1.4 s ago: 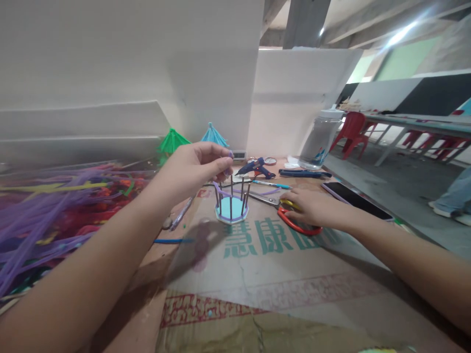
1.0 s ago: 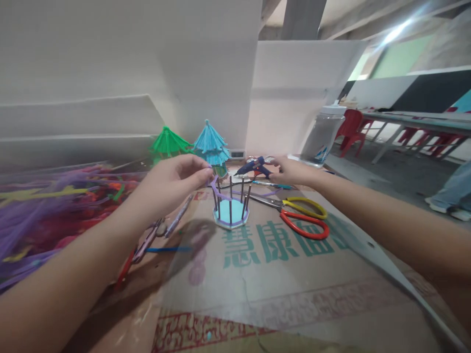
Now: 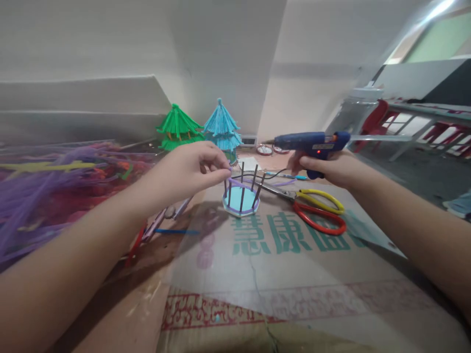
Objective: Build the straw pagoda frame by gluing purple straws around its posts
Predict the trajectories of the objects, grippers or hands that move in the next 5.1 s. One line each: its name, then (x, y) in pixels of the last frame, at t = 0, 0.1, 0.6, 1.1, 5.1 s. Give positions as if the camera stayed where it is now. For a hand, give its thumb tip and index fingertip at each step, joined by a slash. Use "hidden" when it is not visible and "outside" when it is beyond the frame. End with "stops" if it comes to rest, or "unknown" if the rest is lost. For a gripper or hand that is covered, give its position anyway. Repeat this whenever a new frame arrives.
blue hot glue gun: (313, 144) (312, 157) (307, 171) (300, 174) hidden
left hand: (232, 172)/(228, 175) (235, 176)/(230, 179) (236, 180)/(235, 182) (238, 181)/(234, 183) (230, 177)/(228, 180)
right hand: (295, 160)/(291, 164) (302, 172)/(294, 178) (288, 186)/(296, 194) (282, 189)/(293, 194) unknown

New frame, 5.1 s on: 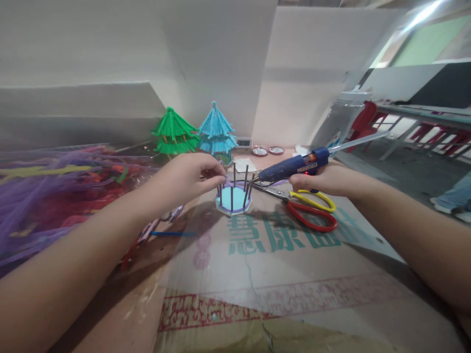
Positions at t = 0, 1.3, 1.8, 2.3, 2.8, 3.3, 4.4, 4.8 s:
blue hot glue gun: hidden (298, 163) (295, 169) (270, 142) (258, 154) stops
left hand: (225, 180)/(223, 183) (225, 180)/(224, 183) (225, 180)/(224, 184) (219, 163)/(219, 168) (222, 163)/(218, 168) (227, 168)/(231, 168) (235, 171)/(230, 177) (235, 176)/(231, 178)

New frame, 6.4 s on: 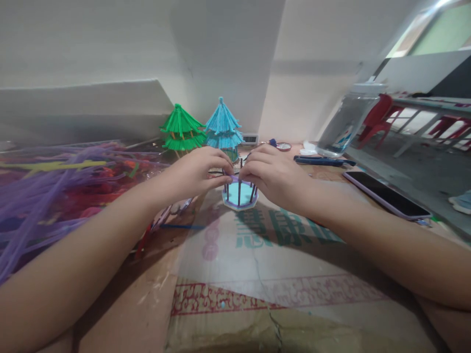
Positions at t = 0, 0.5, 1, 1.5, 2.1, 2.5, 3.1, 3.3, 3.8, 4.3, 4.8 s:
left hand: (235, 180)/(233, 179) (236, 180)/(234, 180) (224, 175)/(229, 171) (242, 179)/(243, 171) (240, 179)/(237, 179) (240, 176)/(236, 178) (241, 177)/(237, 180) (240, 177)/(236, 180) (235, 176)/(238, 181) (238, 165)/(222, 180) (222, 162)/(228, 164)
right hand: (239, 175)/(240, 181) (243, 173)/(242, 180) (262, 188)/(263, 191) (242, 197)/(238, 185) (242, 197)/(236, 196) (241, 197)/(236, 198) (241, 197)/(236, 198) (241, 197)/(237, 198) (244, 196)/(238, 198) (249, 196)/(257, 207) (264, 206)/(264, 212)

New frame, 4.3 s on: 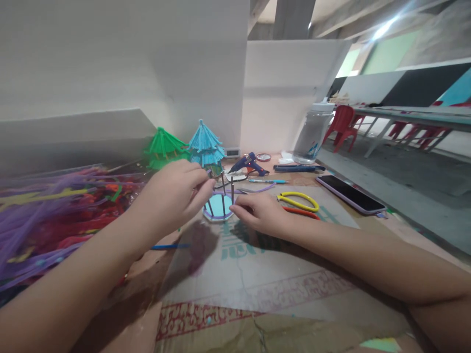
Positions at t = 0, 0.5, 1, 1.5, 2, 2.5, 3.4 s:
pagoda frame with light blue base and dark posts: (219, 201) (219, 201) (221, 201) (219, 201) (228, 206) stops
left hand: (214, 182)/(202, 197) (201, 179)/(208, 180) (213, 194)/(219, 192) (207, 204)/(201, 163) (215, 210)/(218, 170) (219, 197)/(223, 195) (207, 211)/(214, 185)
right hand: (230, 208)/(239, 217) (246, 216)/(248, 221) (245, 216)/(247, 222) (245, 209)/(246, 209) (244, 209)/(238, 196) (244, 207)/(242, 211) (245, 211)/(242, 213)

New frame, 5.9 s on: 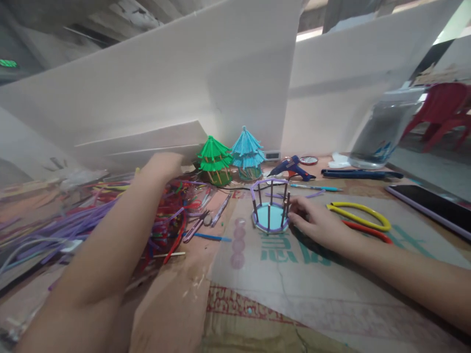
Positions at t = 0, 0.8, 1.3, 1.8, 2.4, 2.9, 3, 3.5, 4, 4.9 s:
purple straw: (309, 196) (309, 196) (309, 196) (298, 199) (300, 153) (284, 199) (284, 198) (286, 188) (293, 213) (287, 210)
right hand: (287, 212)/(282, 208) (286, 211)/(281, 210) (294, 200)/(293, 196) (312, 195)/(303, 196) (343, 165)/(339, 167) (323, 194)/(314, 198) (324, 196)/(315, 203) (333, 180)/(324, 189) (327, 200)/(312, 188) (308, 214)/(293, 213)

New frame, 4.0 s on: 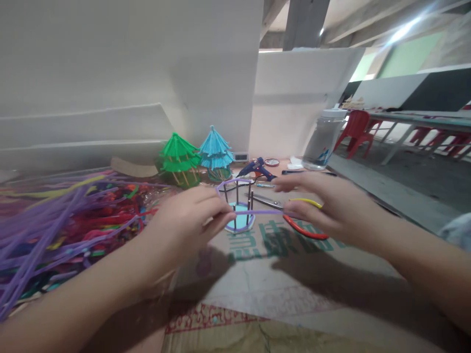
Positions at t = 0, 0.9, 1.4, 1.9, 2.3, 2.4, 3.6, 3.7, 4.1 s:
purple straw: (258, 212) (254, 209) (250, 207) stops
left hand: (232, 212)/(226, 217) (209, 195)/(225, 186) (228, 209)/(233, 202) (232, 209)/(235, 203) (233, 209)/(236, 209) (233, 209)/(235, 209) (234, 210)/(237, 209) (234, 210)/(238, 208) (234, 212)/(238, 212)
right hand: (286, 198)/(274, 188) (271, 212)/(259, 211) (271, 206)/(265, 209) (261, 203)/(253, 208) stops

